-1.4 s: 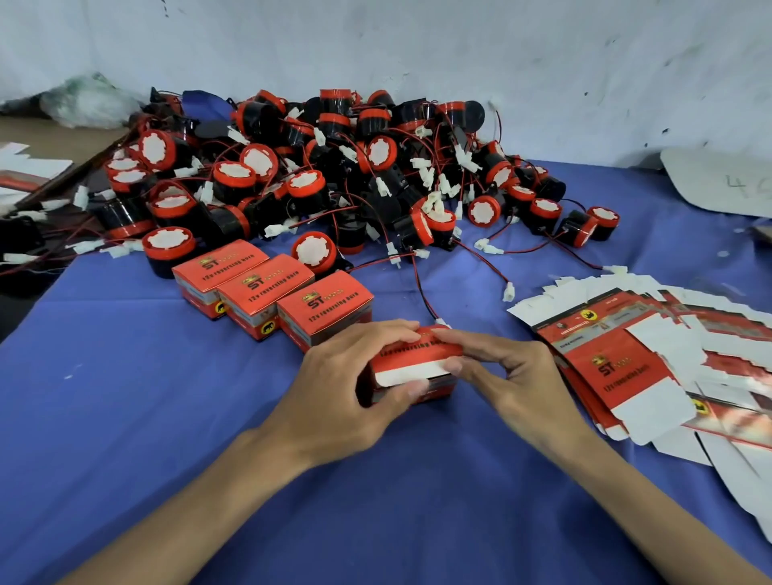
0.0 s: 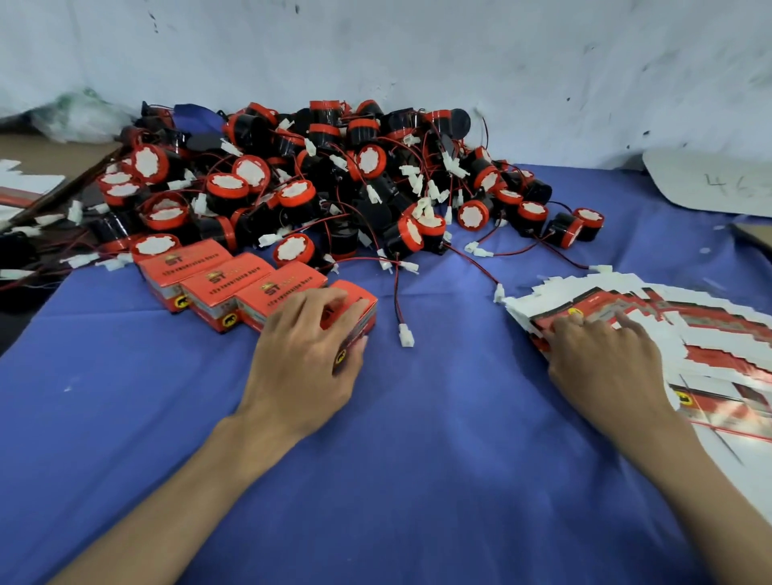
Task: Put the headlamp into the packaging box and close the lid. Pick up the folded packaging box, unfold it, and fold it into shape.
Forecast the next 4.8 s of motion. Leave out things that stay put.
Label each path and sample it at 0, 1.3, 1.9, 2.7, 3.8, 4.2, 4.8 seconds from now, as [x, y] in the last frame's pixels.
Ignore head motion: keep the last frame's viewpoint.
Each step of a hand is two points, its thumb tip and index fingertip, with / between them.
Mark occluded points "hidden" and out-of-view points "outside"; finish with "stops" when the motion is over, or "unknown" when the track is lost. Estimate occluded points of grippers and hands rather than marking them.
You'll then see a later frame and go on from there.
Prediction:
red packaging box: [345, 318] [301, 306] stops
red packaging box: [594, 323] [426, 449] [412, 458] [410, 403] [414, 417] [415, 425] [436, 350]
left hand: [354, 332]/[356, 302] [406, 396]/[416, 395] [436, 416]/[458, 365] [402, 352]/[385, 338] [392, 360]/[408, 360] [427, 393]/[420, 390] [445, 403]/[398, 302]
right hand: [579, 336]/[579, 347] [439, 344]/[422, 333] [382, 471]/[392, 404] [426, 371]/[448, 328] [437, 361]/[435, 362] [450, 345]/[426, 393] [419, 349]/[410, 363]

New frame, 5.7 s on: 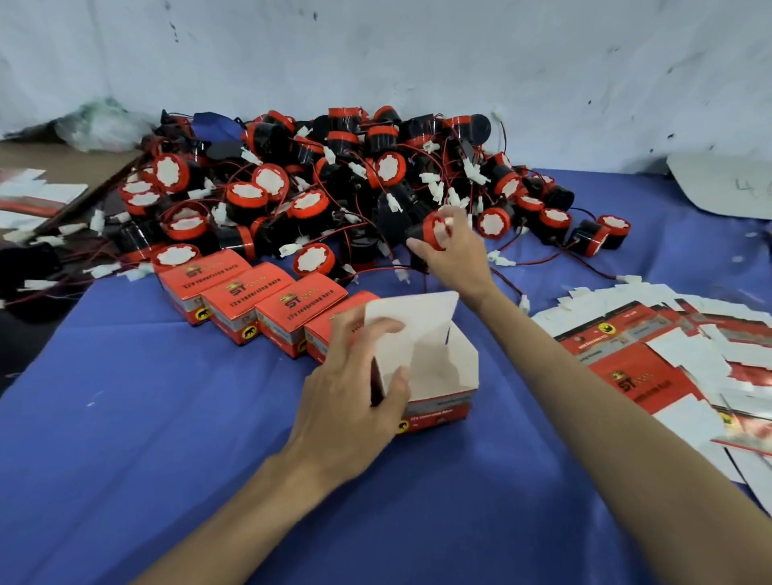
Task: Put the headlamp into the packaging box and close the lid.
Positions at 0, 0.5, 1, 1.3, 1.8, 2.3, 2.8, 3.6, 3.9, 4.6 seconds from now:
red packaging box: [425, 374] [419, 367] [418, 381] [420, 381] [422, 383] [434, 378] [417, 374] [425, 385] [429, 387] [440, 397]
red and black wired headlamp: [431, 238] [531, 204] [412, 364] [413, 377] [416, 379] [429, 383] hidden hidden hidden hidden
left hand: [406, 369]/[403, 325] [391, 374]/[394, 316] [392, 373]/[399, 318] [420, 368]/[409, 320] [423, 374]/[420, 323] [451, 391]/[424, 319] [456, 408]/[424, 318] [428, 393]/[428, 323] [405, 379]/[428, 363] [441, 381]/[429, 365]
right hand: [410, 242]/[436, 220] [493, 236]/[521, 142] [438, 368]/[401, 333] [437, 377]/[410, 355] [471, 375]/[410, 340] [477, 339]/[493, 345] [406, 373]/[387, 363] [405, 372]/[398, 380] [408, 381]/[397, 389] [496, 365]/[497, 332]

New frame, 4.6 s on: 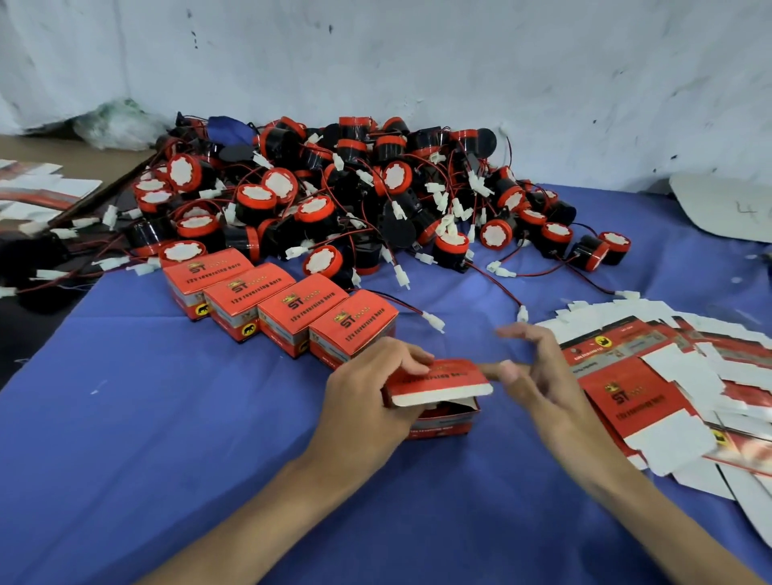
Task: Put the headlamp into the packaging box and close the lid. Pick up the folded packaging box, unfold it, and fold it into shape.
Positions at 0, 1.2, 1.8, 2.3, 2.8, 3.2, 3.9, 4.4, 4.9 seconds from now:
red packaging box: [434, 398] [430, 395] [315, 365] stops
red packaging box: [627, 386] [627, 386] [556, 304] [478, 448] [435, 463] [449, 433] [449, 437] [444, 448] [446, 457]
left hand: [436, 383]/[425, 368] [441, 432]/[446, 384] [438, 394]/[443, 349] unknown
right hand: [490, 368]/[492, 338] [468, 407]/[467, 370] [647, 276]/[630, 293] [496, 351]/[471, 356] [425, 468]/[425, 389] [448, 429]/[447, 368] [475, 378]/[449, 330] [468, 393]/[459, 398] [463, 389]/[447, 416]

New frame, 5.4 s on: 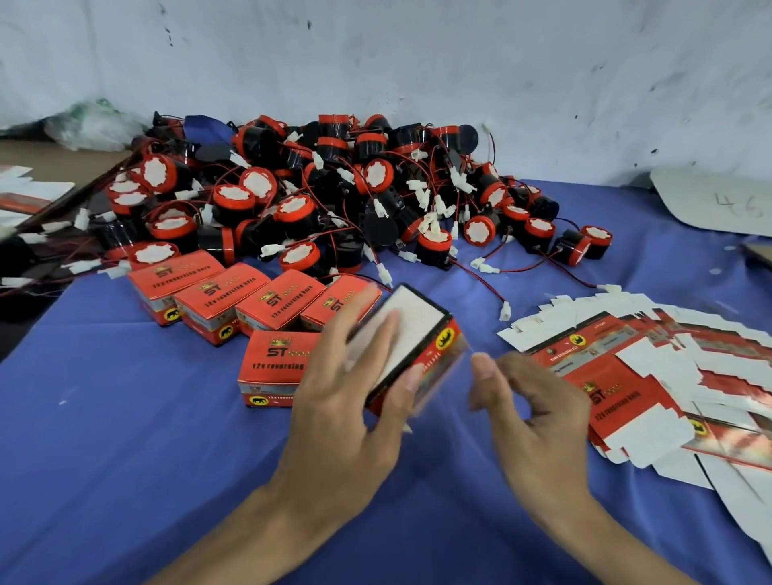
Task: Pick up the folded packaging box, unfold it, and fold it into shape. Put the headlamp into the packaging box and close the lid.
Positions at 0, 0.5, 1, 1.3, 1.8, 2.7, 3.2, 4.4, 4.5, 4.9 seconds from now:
red packaging box: [408, 350] [449, 378] [386, 361] [365, 367] [383, 377] [383, 381] [379, 372] [395, 380] stops
red and black wired headlamp: [304, 258] [304, 258] [304, 258] [313, 260] [489, 229] [371, 360] [371, 370] hidden hidden hidden
left hand: [411, 362]/[398, 309] [461, 440]/[415, 325] [400, 405]/[321, 281] [351, 372]/[329, 298] [337, 383]/[375, 331] [363, 374]/[368, 313] [382, 350]/[372, 317] [405, 409]/[396, 335] [406, 402]/[393, 334] [422, 423]/[399, 329]
right hand: [474, 356]/[469, 395] [418, 426]/[425, 404] [364, 224]/[363, 223] [283, 267]/[300, 259] [477, 249]/[487, 192] [401, 362]/[375, 322] [424, 354]/[368, 329] [378, 369]/[369, 380] [388, 363]/[380, 372] [389, 388]/[379, 376]

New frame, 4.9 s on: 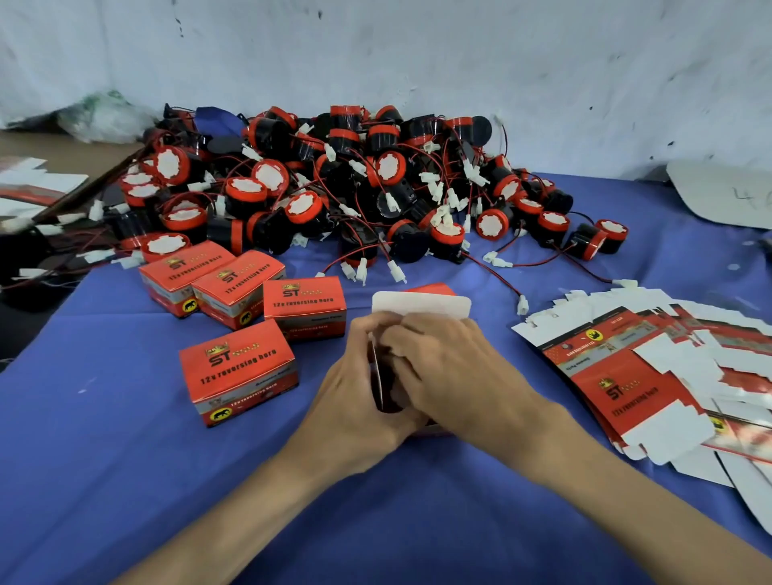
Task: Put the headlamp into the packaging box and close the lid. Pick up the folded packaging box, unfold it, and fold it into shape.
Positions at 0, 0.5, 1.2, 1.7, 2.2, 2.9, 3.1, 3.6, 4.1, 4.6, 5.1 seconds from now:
red packaging box: [415, 374] [431, 384] [431, 384] [427, 392] [426, 401] [423, 402] [425, 399] [310, 345] [330, 350] stops
red packaging box: [620, 380] [620, 380] [620, 380] [620, 380] [620, 380] [620, 380] [620, 380] [609, 354] [454, 450] [490, 508] [473, 482]
red packaging box: [304, 306] [304, 306] [304, 306] [304, 306] [304, 306] [304, 306] [304, 306] [296, 293] [309, 295] stops
left hand: [439, 416]/[417, 322] [445, 404]/[422, 321] [410, 344]/[422, 320] [419, 369]/[424, 312] [426, 395]/[426, 352] [426, 419]/[421, 374] [440, 420]/[424, 360] [368, 362]/[367, 307] [416, 425]/[423, 416] [465, 487]/[483, 397] [460, 437]/[473, 412]
right hand: [405, 382]/[395, 369] [381, 373]/[397, 397] [468, 303]/[453, 304] [458, 360]/[447, 326] [437, 396]/[427, 358] [451, 418]/[439, 378] [449, 423]/[432, 382] [596, 332]/[586, 340] [494, 355]/[485, 380] [497, 355]/[468, 342] [430, 521]/[465, 411]

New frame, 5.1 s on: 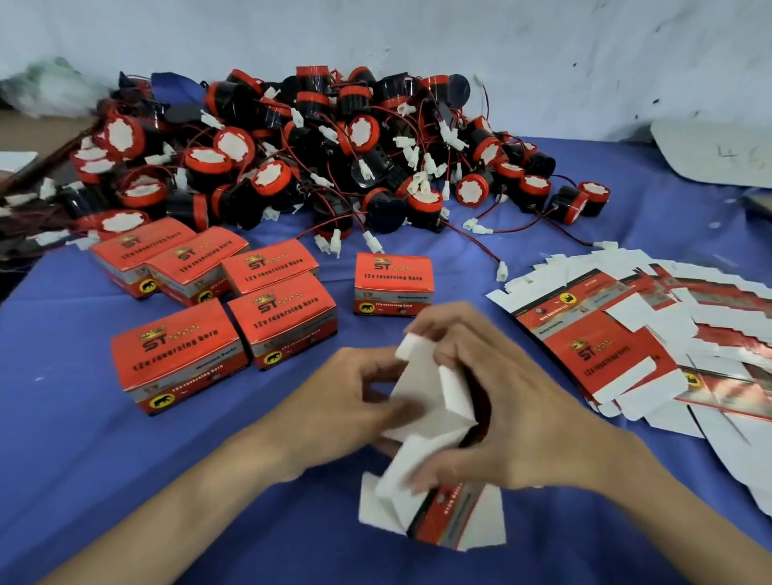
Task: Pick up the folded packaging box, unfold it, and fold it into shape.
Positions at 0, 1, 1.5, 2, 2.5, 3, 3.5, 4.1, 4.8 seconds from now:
red packaging box: [393, 285] [393, 285] [393, 285] [393, 285] [393, 285] [393, 285] [393, 285] [488, 266] [469, 253]
red packaging box: [437, 446] [405, 395] [409, 408] [409, 415] [410, 414] [431, 357] [361, 340] [293, 287] [311, 298]
red packaging box: [269, 265] [269, 265] [269, 265] [269, 265] [269, 265] [269, 265] [269, 265] [254, 221] [275, 231]
red packaging box: [195, 264] [195, 264] [195, 264] [195, 264] [195, 264] [195, 264] [195, 264] [194, 231] [199, 230]
red packaging box: [137, 255] [137, 255] [137, 255] [137, 255] [137, 255] [137, 255] [137, 255] [118, 255] [121, 254]
red and black wired headlamp: [384, 210] [384, 210] [384, 210] [384, 210] [384, 210] [384, 210] [384, 210] [383, 210] [396, 272]
left hand: [433, 404]/[446, 378] [396, 337]/[359, 317] [411, 345]/[431, 352] [388, 343]/[404, 354] [426, 377]/[420, 344] [420, 374]/[394, 281] [368, 325]/[329, 247] [296, 283]/[225, 212] [302, 304]/[247, 224]
right hand: [399, 488]/[435, 377] [431, 358]/[459, 317] [428, 337]/[393, 342] [423, 349]/[424, 361] [428, 339]/[421, 376] [408, 362]/[404, 374] [384, 353]/[367, 367] [404, 231]/[408, 228] [372, 304]/[404, 239]

